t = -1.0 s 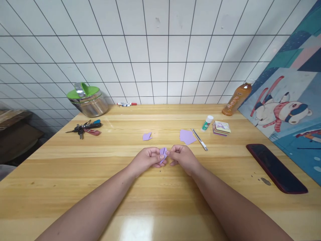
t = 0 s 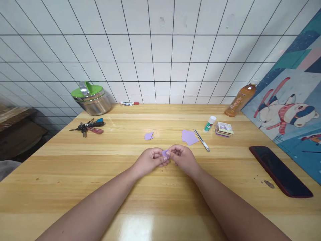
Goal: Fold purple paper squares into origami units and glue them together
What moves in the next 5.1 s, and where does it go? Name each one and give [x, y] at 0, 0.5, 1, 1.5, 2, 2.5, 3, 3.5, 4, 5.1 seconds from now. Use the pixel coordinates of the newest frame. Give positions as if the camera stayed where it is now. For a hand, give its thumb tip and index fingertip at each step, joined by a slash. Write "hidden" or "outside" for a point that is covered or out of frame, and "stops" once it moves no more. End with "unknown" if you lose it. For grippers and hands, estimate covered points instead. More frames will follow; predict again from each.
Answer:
folded purple origami unit: [165, 154] [164, 150] [164, 151] [164, 151] [162, 153] [164, 153] [166, 147] [162, 152] stops
left hand: [169, 158]/[167, 159] [167, 154]/[165, 156] [166, 151]/[164, 156] [167, 154]/[166, 155] [165, 151]/[166, 154] [167, 152]/[166, 155] [166, 149]/[167, 147] [165, 153]/[165, 153] [163, 151]/[161, 149] [162, 147]/[163, 142]
right hand: [166, 153]/[167, 152] [167, 154]/[166, 146] [169, 152]/[165, 149] [170, 155]/[167, 153] [169, 154]/[166, 153] [165, 154]/[168, 154] [167, 150]/[172, 153] [174, 153]/[164, 144] [170, 155]/[160, 148] [167, 155]/[163, 154]

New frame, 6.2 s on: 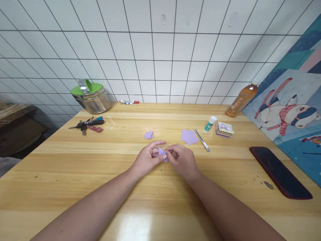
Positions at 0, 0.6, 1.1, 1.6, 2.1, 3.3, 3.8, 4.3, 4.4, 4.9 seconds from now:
folded purple origami unit: [162, 154] [162, 157] [161, 150] [162, 150] [165, 152] [166, 149] [160, 144] [142, 137] stops
left hand: [168, 156]/[166, 143] [167, 158]/[163, 138] [168, 155]/[163, 140] [168, 155]/[164, 141] [168, 157]/[165, 162] [168, 154]/[167, 159] [158, 147]/[159, 152] [138, 138]/[141, 135] [139, 139]/[142, 136] [147, 143]/[151, 141]
right hand: [168, 152]/[165, 152] [166, 156]/[166, 157] [166, 150]/[167, 152] [164, 152]/[171, 155] [166, 149]/[170, 154] [166, 150]/[165, 148] [174, 147]/[173, 138] [186, 144]/[186, 137] [188, 144]/[187, 136] [191, 141]/[190, 143]

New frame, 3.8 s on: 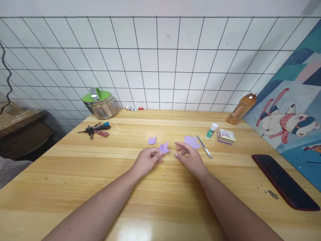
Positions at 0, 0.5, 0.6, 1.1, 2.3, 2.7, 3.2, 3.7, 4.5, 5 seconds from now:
folded purple origami unit: [164, 149] [146, 141] stops
purple paper square: [192, 142] [191, 143] [190, 143] [190, 145] [162, 155] [166, 155] [171, 157] stops
left hand: [162, 152]/[162, 157] [142, 143]/[145, 140] [144, 144]/[146, 141] [151, 148]/[154, 146] [161, 149]/[161, 150] [166, 155]/[167, 152] [172, 161]/[172, 158] [171, 160]/[172, 159] [171, 160]/[172, 160] [172, 161]/[172, 168]
right hand: [176, 153]/[176, 144] [188, 150]/[189, 143] [191, 150]/[190, 142] [194, 147]/[192, 148] [172, 165]/[163, 159] [170, 159]/[167, 159] [172, 155]/[172, 156] stops

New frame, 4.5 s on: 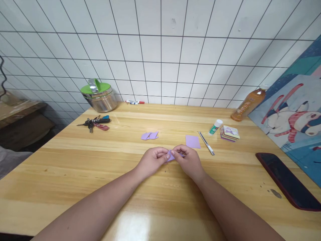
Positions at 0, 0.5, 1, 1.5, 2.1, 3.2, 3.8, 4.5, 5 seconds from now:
purple paper square: [173, 155] [172, 155] [172, 154] [174, 149] [167, 145] [170, 150] [169, 150] [178, 146] [171, 153]
left hand: [173, 156]/[173, 156] [174, 157]/[173, 164] [172, 157]/[170, 165] [170, 152]/[169, 160] [165, 148]/[164, 155] [171, 155]/[169, 159] [169, 154]/[169, 157] [166, 156]/[166, 158] [170, 156]/[171, 156]
right hand: [172, 151]/[172, 154] [173, 151]/[173, 153] [173, 151]/[173, 149] [171, 152]/[171, 152] [188, 142]/[189, 145] [175, 150]/[175, 154] [170, 155]/[170, 153] [179, 148]/[181, 151] [171, 156]/[172, 153]

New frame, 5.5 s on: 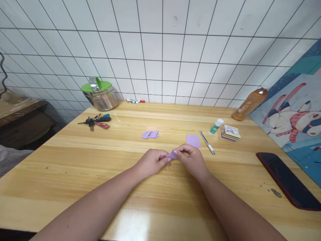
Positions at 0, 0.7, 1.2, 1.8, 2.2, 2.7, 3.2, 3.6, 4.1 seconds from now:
purple paper square: [173, 155] [171, 150] [171, 148] [173, 154] [170, 152] [169, 151] [171, 155] stops
left hand: [171, 159]/[171, 165] [170, 154]/[170, 154] [166, 153]/[168, 151] [170, 157]/[173, 156] [171, 152]/[173, 153] [169, 150]/[170, 150] [165, 154]/[172, 154] [165, 159]/[169, 161] [167, 160]/[169, 162]
right hand: [175, 151]/[174, 153] [176, 150]/[179, 155] [176, 154]/[174, 143] [177, 155]/[173, 155] [180, 159]/[168, 151] [178, 155]/[170, 155] [176, 159]/[173, 162] [177, 159]/[172, 158] [174, 155]/[171, 154]

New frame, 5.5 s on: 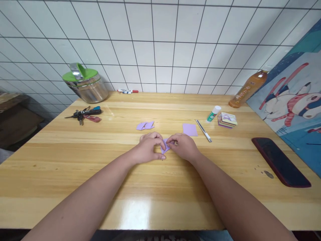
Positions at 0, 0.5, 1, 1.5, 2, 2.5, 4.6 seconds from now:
purple paper square: [166, 146] [166, 146] [166, 145] [168, 144] [168, 144] [168, 144] [167, 134]
left hand: [165, 156]/[165, 149] [168, 152]/[165, 150] [166, 153]/[164, 146] [167, 153]/[164, 147] [167, 153]/[167, 148] [167, 154]/[169, 151] [166, 143]/[163, 149]
right hand: [169, 144]/[167, 144] [169, 144]/[167, 144] [169, 143]/[167, 142] [171, 143]/[172, 143] [171, 142]/[174, 144] [171, 145]/[173, 135] [166, 143]/[167, 138]

